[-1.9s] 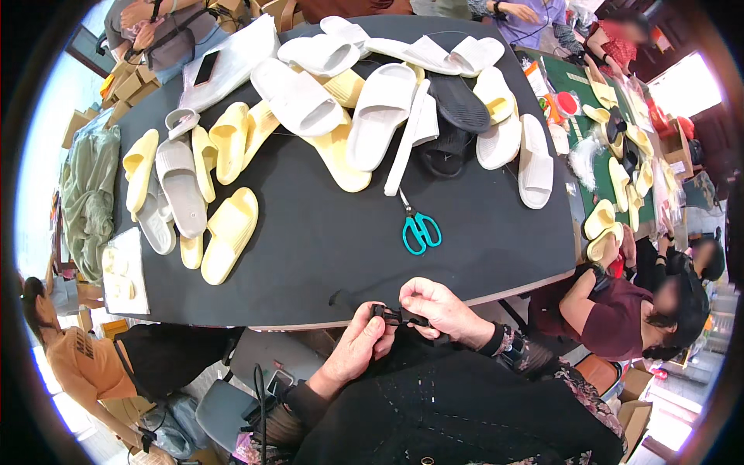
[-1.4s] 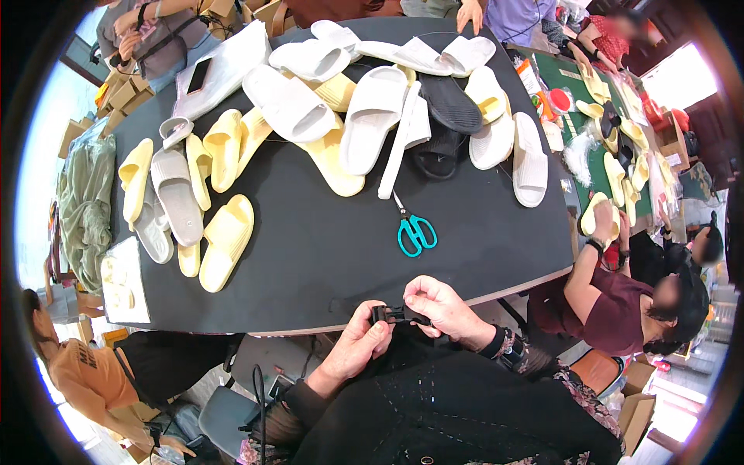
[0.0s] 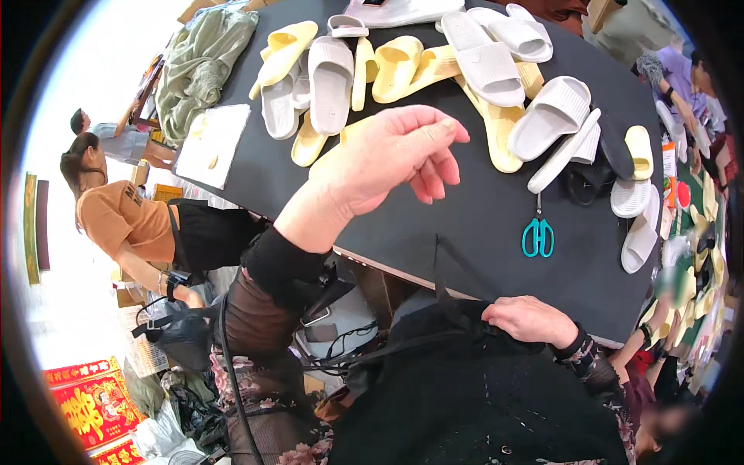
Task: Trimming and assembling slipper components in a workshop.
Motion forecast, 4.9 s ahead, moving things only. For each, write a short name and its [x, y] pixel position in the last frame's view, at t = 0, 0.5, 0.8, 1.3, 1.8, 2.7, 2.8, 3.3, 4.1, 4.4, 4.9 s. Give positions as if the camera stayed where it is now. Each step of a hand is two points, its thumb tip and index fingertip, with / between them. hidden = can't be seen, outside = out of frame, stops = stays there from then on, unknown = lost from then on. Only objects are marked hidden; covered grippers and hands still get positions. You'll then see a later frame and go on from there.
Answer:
black cable: [346, 342] [346, 342] [346, 342] [325, 317] [394, 239] [373, 297] [369, 301] [357, 311] [342, 339] [347, 344] [361, 355]
left hand: [452, 127]/[464, 147] [444, 27]/[458, 48] outside/[532, 15] [497, 6]/[491, 31] [455, 122]/[434, 135] [405, 318]/[387, 311] [399, 314]/[387, 315] [335, 290]/[339, 304] [337, 355]/[319, 355] [295, 333]/[309, 315] [333, 349]/[347, 329]
right hand: [493, 320]/[488, 316] [442, 294]/[430, 275] [332, 337]/[317, 318] [335, 310]/[339, 325] [409, 230]/[400, 255] [384, 259]/[383, 254] [379, 262]/[377, 258] [349, 329]/[341, 316] [347, 337]/[338, 336] [348, 339]/[343, 342] [352, 347]/[353, 352]

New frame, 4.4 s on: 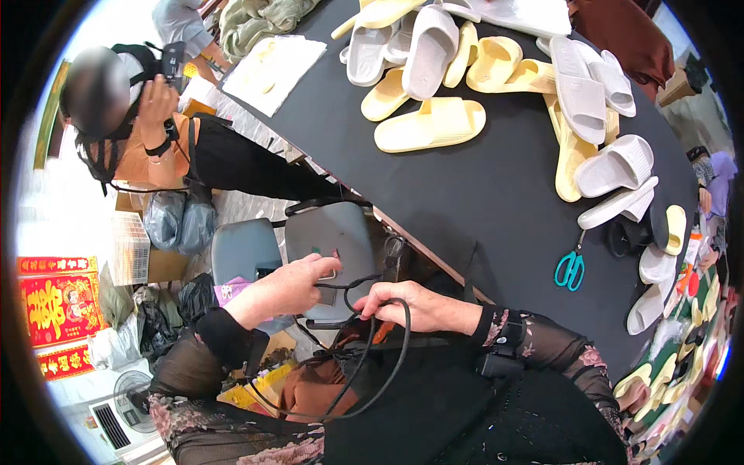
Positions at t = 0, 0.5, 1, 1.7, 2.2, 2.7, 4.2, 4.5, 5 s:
black cable: [370, 319] [380, 334] [384, 339] [359, 328] [368, 338] [381, 338] [344, 316] stops
left hand: [313, 292]/[334, 276] [346, 319]/[368, 301] [358, 330]/[379, 316] [315, 370]/[304, 357] [365, 349]/[383, 351] [378, 350]/[401, 320] [314, 324]/[342, 299] [305, 319]/[332, 303] [288, 303]/[328, 306]
right hand: [376, 313]/[368, 315] [380, 323]/[380, 330] [383, 325]/[381, 332] [375, 311]/[363, 313] [393, 327]/[376, 325] [371, 366]/[374, 365] [394, 266]/[382, 279] [387, 272]/[376, 287] [391, 267]/[383, 283]

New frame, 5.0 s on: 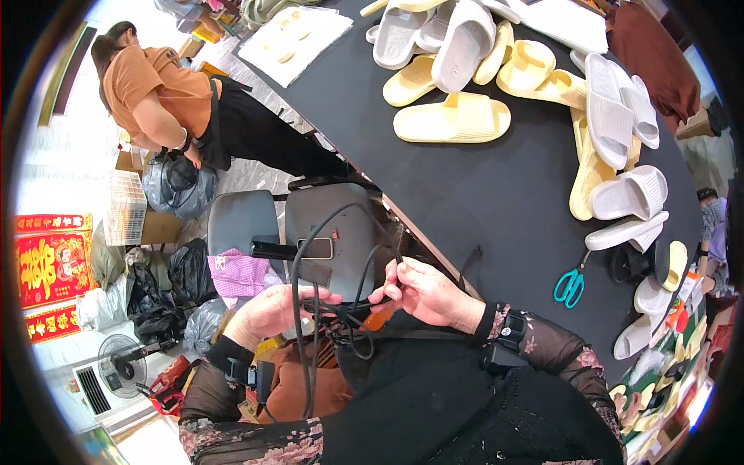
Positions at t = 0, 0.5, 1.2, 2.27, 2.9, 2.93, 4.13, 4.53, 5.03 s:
black cable: [345, 312] [343, 317] [358, 327] [359, 322] [364, 327] [364, 327] [406, 279] [373, 290] [364, 300]
left hand: [288, 289]/[328, 294] [324, 337]/[323, 323] [331, 340]/[328, 335] [342, 361]/[338, 356] [334, 358]/[331, 352] [333, 358]/[331, 352] [362, 324]/[369, 297] [301, 294]/[300, 292] [312, 303]/[315, 313]
right hand: [399, 262]/[389, 278] [399, 267]/[391, 280] [381, 300]/[373, 306] [391, 297]/[383, 302] [416, 290]/[403, 288] [416, 291]/[403, 288] [456, 234]/[445, 222] [453, 241]/[455, 234] [409, 283]/[411, 276]

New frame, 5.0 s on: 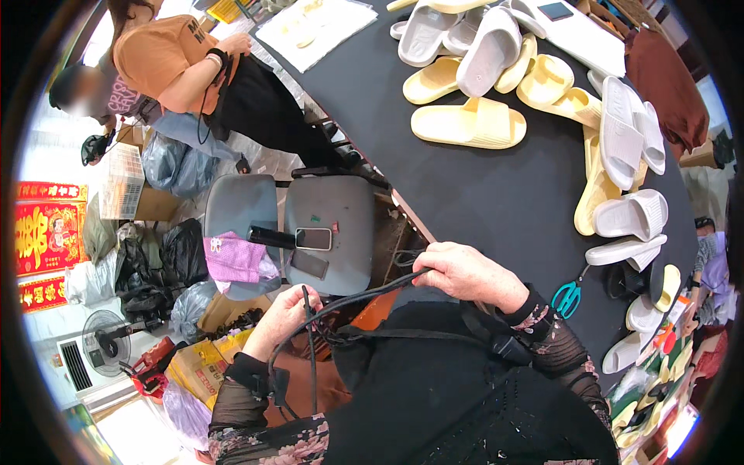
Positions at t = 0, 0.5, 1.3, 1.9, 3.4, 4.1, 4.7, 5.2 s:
black cable: [370, 294] [358, 302] [360, 291] [390, 233] [420, 219] [508, 217] [455, 186] [450, 181]
left hand: [314, 294]/[316, 303] [309, 298]/[308, 301] [316, 304]/[328, 296] [379, 236]/[385, 238] [300, 204]/[305, 216] [448, 228]/[488, 191] [447, 168]/[453, 183] [443, 163]/[441, 174]
right hand: [419, 281]/[420, 273] [417, 289]/[406, 272] [408, 267]/[407, 258] [404, 273]/[394, 255] [536, 225]/[532, 220] [587, 212]/[577, 205] [587, 191]/[574, 178] [485, 223]/[522, 175]

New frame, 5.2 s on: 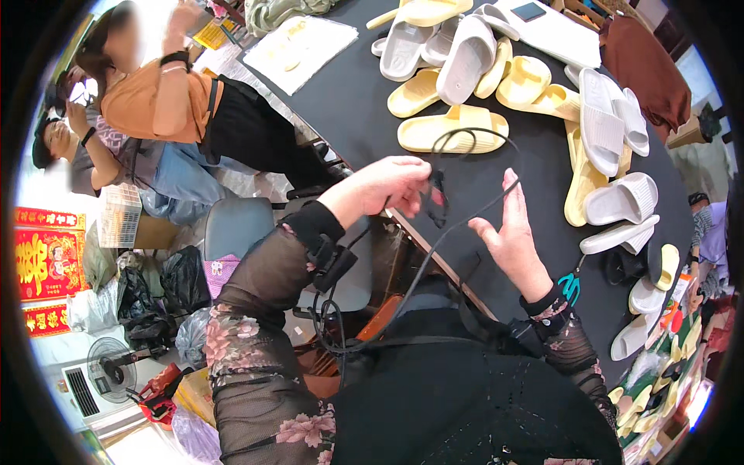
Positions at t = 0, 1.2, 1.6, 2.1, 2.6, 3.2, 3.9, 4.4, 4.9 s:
black cable: [437, 186] [419, 267] [404, 266] [401, 274] [382, 301] [315, 270] hidden hidden [350, 228]
left hand: [429, 169]/[428, 180] [296, 182]/[306, 183] [229, 128]/[243, 129] [313, 160]/[320, 162] [356, 310]/[362, 306] [287, 255]/[293, 257] [656, 154]/[641, 157] [443, 301]/[429, 299] [366, 275]/[381, 286]
right hand: [475, 222]/[505, 172] [479, 253]/[483, 256] [469, 284]/[466, 265] [439, 305]/[419, 280] [432, 295]/[425, 286] [486, 309]/[476, 301] [511, 305]/[503, 288] [505, 385]/[504, 380] [496, 385]/[495, 382]

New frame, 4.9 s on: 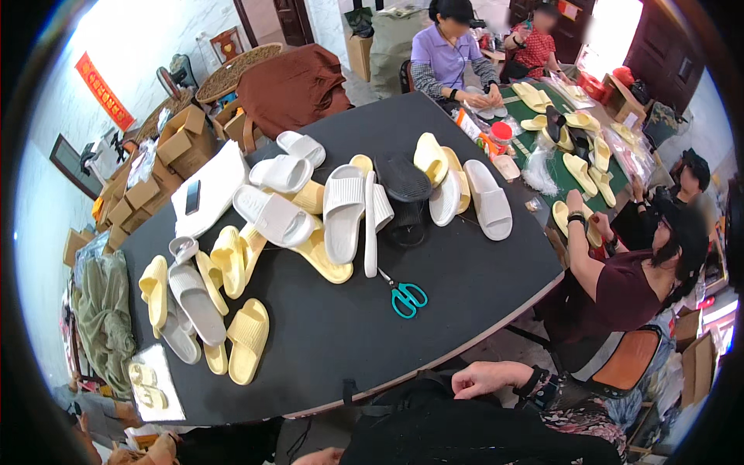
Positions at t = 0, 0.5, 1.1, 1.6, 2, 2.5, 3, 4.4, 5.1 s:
teal-handled scissors: [405, 295] [405, 295] [390, 298] [406, 292] [402, 297] [356, 324] [364, 328] [385, 327] [389, 327]
left hand: [332, 454]/[345, 448] [308, 456]/[327, 455] [340, 453]/[350, 446] [355, 332]/[355, 328] [380, 323]/[380, 322] [368, 332]/[373, 328] [371, 331]/[377, 329] [356, 292]/[352, 291] [349, 297]/[346, 297]
right hand: [456, 398]/[459, 394] [453, 403]/[454, 401] [403, 310]/[406, 292] [418, 299]/[412, 281] [413, 306]/[407, 288] [365, 337]/[355, 316] [376, 343]/[366, 315] [393, 342]/[389, 315] [399, 341]/[393, 315]

